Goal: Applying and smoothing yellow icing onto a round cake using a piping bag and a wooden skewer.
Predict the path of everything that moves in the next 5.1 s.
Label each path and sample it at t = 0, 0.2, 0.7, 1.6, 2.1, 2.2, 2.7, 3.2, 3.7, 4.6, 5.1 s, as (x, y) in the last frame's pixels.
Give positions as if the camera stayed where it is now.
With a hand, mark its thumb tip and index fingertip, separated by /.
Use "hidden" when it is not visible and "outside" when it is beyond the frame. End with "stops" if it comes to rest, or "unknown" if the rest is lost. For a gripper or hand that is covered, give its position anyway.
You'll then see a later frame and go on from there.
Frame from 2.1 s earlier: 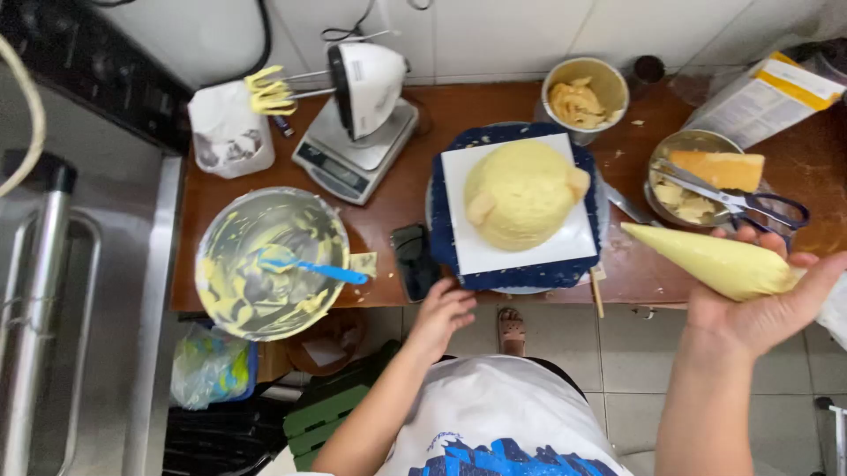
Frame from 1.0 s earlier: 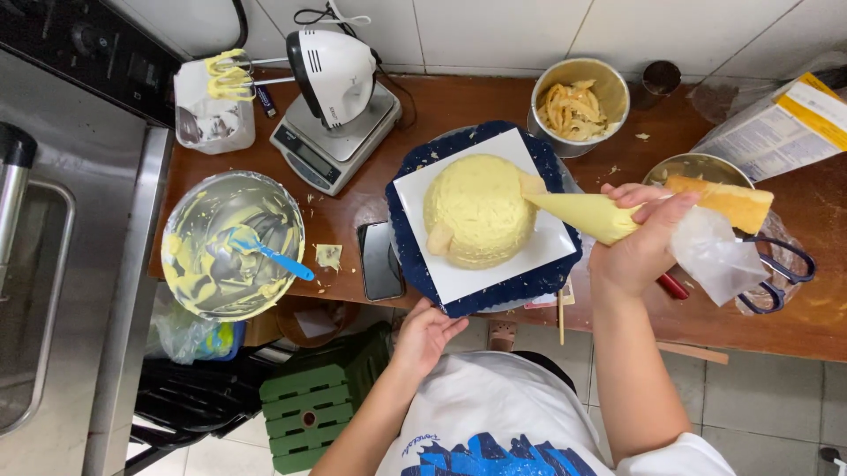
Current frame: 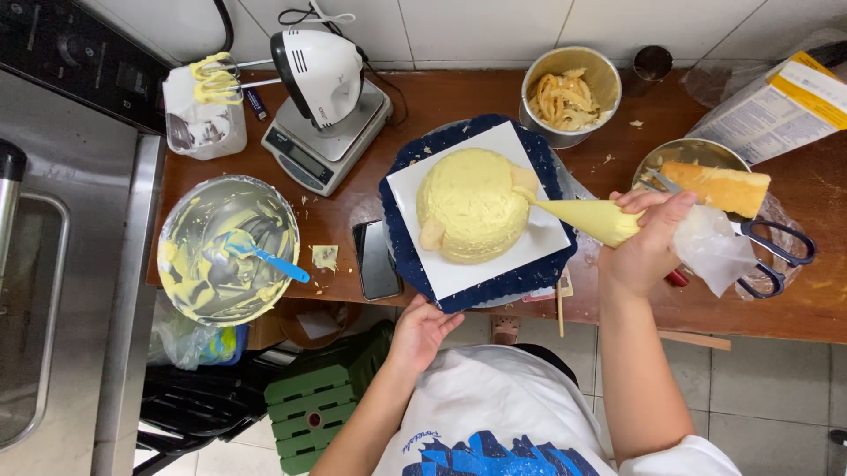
piping bag of yellow icing: (617, 223) (641, 223) (615, 199) (618, 195) (625, 208) (624, 210) (627, 225) (614, 245) (611, 243) (628, 226) (629, 210)
left hand: (437, 317)/(443, 293) (431, 314)/(434, 295) (424, 303)/(430, 285) (414, 301)/(423, 280) (412, 300)/(421, 278) (411, 300)/(420, 278) (414, 301)/(422, 281) (423, 300)/(425, 281) (421, 299)/(422, 280) (412, 295)/(414, 276) (414, 298)/(421, 275)
right hand: (695, 203)/(650, 220) (730, 212)/(676, 221) (687, 148)/(637, 178) (698, 146)/(653, 181) (702, 160)/(653, 190) (700, 165)/(650, 193) (710, 194)/(664, 219) (683, 209)/(639, 240) (680, 207)/(640, 240) (704, 191)/(664, 227) (717, 175)/(677, 208)

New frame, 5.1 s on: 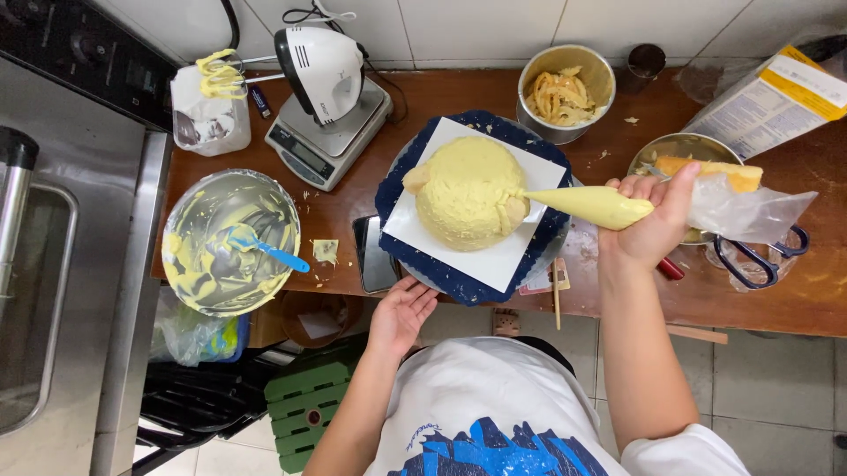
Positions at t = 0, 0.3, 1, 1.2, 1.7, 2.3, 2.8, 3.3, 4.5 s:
piping bag of yellow icing: (618, 208) (611, 208) (618, 208) (616, 217) (621, 214) (617, 228) (614, 232) (627, 240) (599, 254)
right hand: (703, 171)/(665, 205) (695, 169)/(650, 201) (711, 172)/(666, 205) (706, 182)/(662, 213) (712, 181)/(671, 212) (703, 196)/(659, 227) (693, 201)/(656, 232) (716, 211)/(671, 247) (671, 219)/(635, 257)

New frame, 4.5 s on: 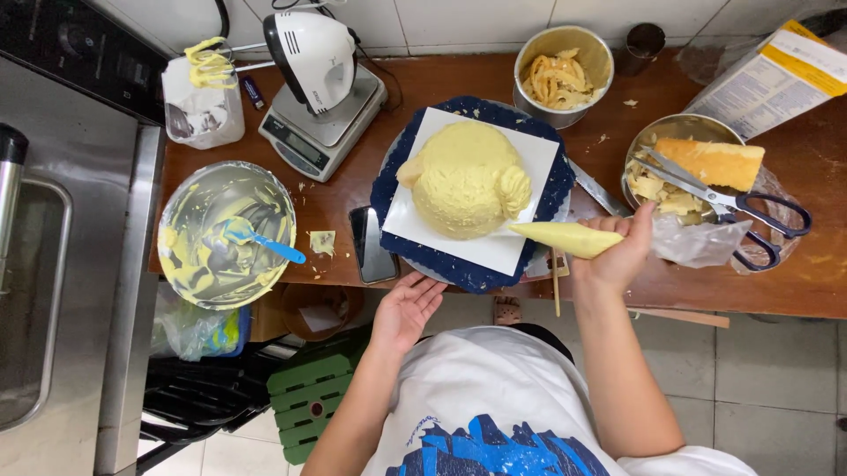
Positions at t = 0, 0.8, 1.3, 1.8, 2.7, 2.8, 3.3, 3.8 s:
piping bag of yellow icing: (590, 241) (613, 218) (595, 230) (596, 214) (604, 224) (609, 222) (601, 211) (619, 193)
left hand: (416, 291)/(420, 271) (411, 290)/(415, 269) (422, 298)/(430, 275) (421, 298)/(429, 278) (419, 298)/(430, 279) (421, 298)/(431, 279) (422, 298)/(431, 280) (435, 306)/(450, 289)
right hand: (662, 204)/(626, 243) (687, 181)/(655, 218) (678, 198)/(630, 234) (690, 184)/(632, 223) (694, 189)/(647, 237) (705, 190)/(655, 238) (692, 177)/(639, 222) (726, 162)/(674, 205)

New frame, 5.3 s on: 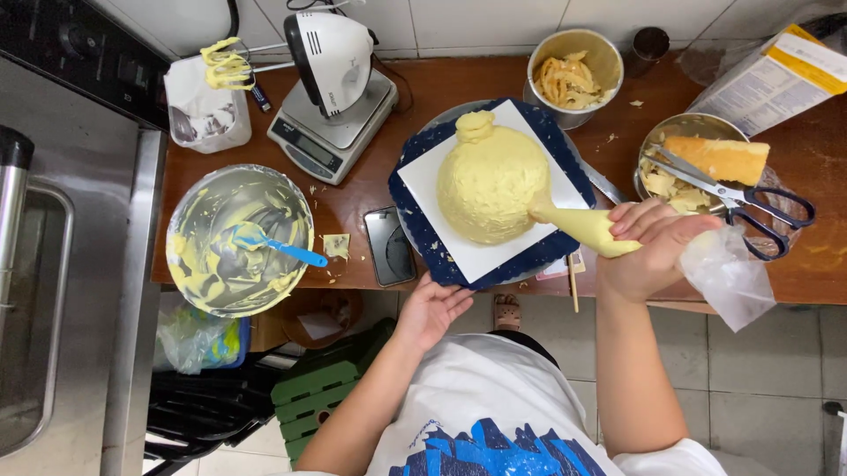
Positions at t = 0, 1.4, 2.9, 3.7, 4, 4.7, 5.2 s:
piping bag of yellow icing: (609, 231) (622, 239) (608, 229) (625, 228) (614, 243) (635, 240) (614, 246)
left hand: (446, 294)/(449, 266) (448, 295)/(454, 269) (426, 283)/(430, 269) (428, 283)/(429, 275) (429, 282)/(430, 275) (430, 281)/(434, 272) (455, 277)/(459, 272)
right hand: (715, 226)/(648, 253) (719, 226)/(662, 250) (710, 202)/(653, 241) (730, 208)/(676, 237) (717, 223)/(661, 259) (749, 229)/(692, 256) (718, 230)/(661, 250)

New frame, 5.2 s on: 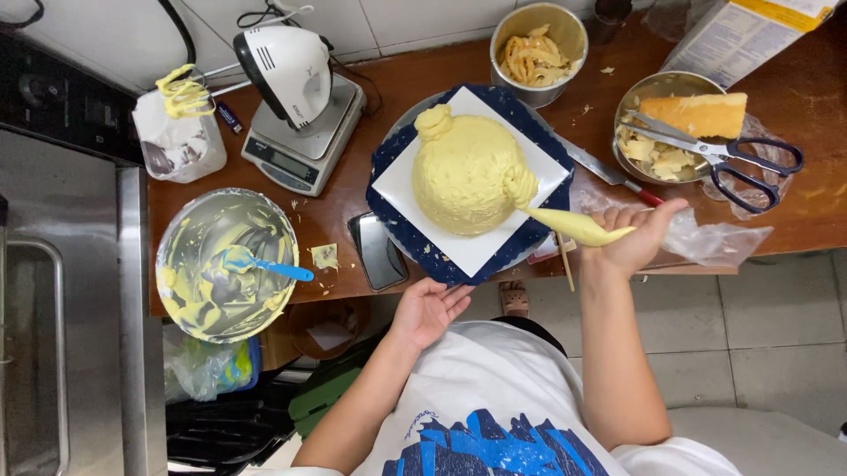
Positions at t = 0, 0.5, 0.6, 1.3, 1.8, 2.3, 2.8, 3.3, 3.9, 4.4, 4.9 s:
piping bag of yellow icing: (596, 231) (596, 223) (596, 219) (605, 229) (598, 235) (596, 242) (689, 203) (693, 202) (646, 197) (612, 172) (728, 114)
left hand: (443, 282)/(448, 277) (437, 282)/(445, 279) (433, 280)/(443, 278) (416, 283)/(419, 277) (421, 285)/(432, 279) (409, 280)/(413, 275) (395, 273)/(418, 265) (381, 259)/(410, 250) (392, 275)/(416, 265) (388, 277)/(393, 270) (410, 291)/(420, 280)
right hand: (696, 203)/(643, 229) (697, 191)/(646, 224) (697, 185)/(648, 220) (712, 195)/(664, 227) (699, 197)/(652, 239) (705, 200)/(648, 248) (762, 208)/(718, 167) (723, 187)/(757, 189) (652, 155)/(632, 195) (606, 147)/(621, 163) (801, 88)/(783, 88)

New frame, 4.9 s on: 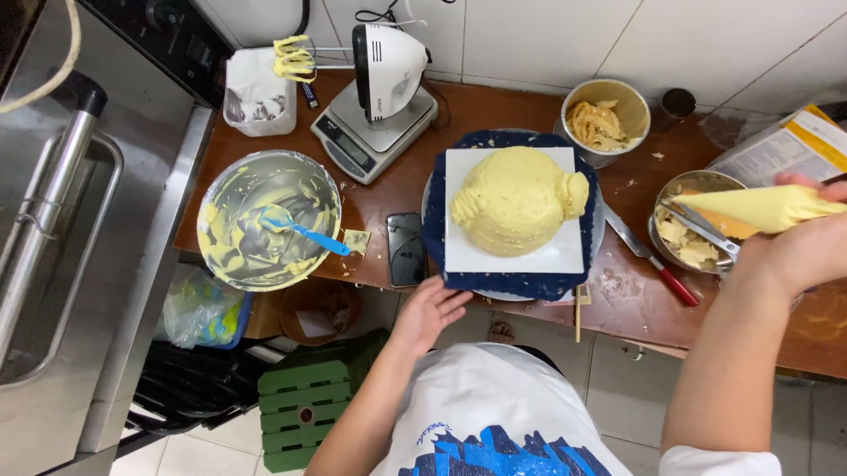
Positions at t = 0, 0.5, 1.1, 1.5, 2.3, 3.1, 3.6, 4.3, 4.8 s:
piping bag of yellow icing: (781, 208) (703, 260) (620, 299) (616, 283) (630, 276) (698, 292) (666, 284) (641, 295) (641, 295)
wooden skewer: (578, 315) (578, 315) (578, 315) (578, 315) (578, 315) (578, 315) (578, 315) (578, 305) (745, 332)
left hand: (436, 285)/(447, 278) (440, 278)/(446, 260) (480, 295)/(482, 292) (486, 298)/(507, 300) (456, 286)/(460, 282) (447, 286)/(455, 279) (451, 287)/(453, 277) (493, 316)/(497, 313) (453, 304)/(465, 286)
right hand: outside/(837, 198) (828, 258)/(764, 250) (727, 295)/(660, 306) (706, 286)/(665, 286) (736, 271)/(683, 275) (776, 308)/(762, 299) (671, 279)/(655, 295) (555, 318)/(584, 287) (718, 323)/(723, 325)

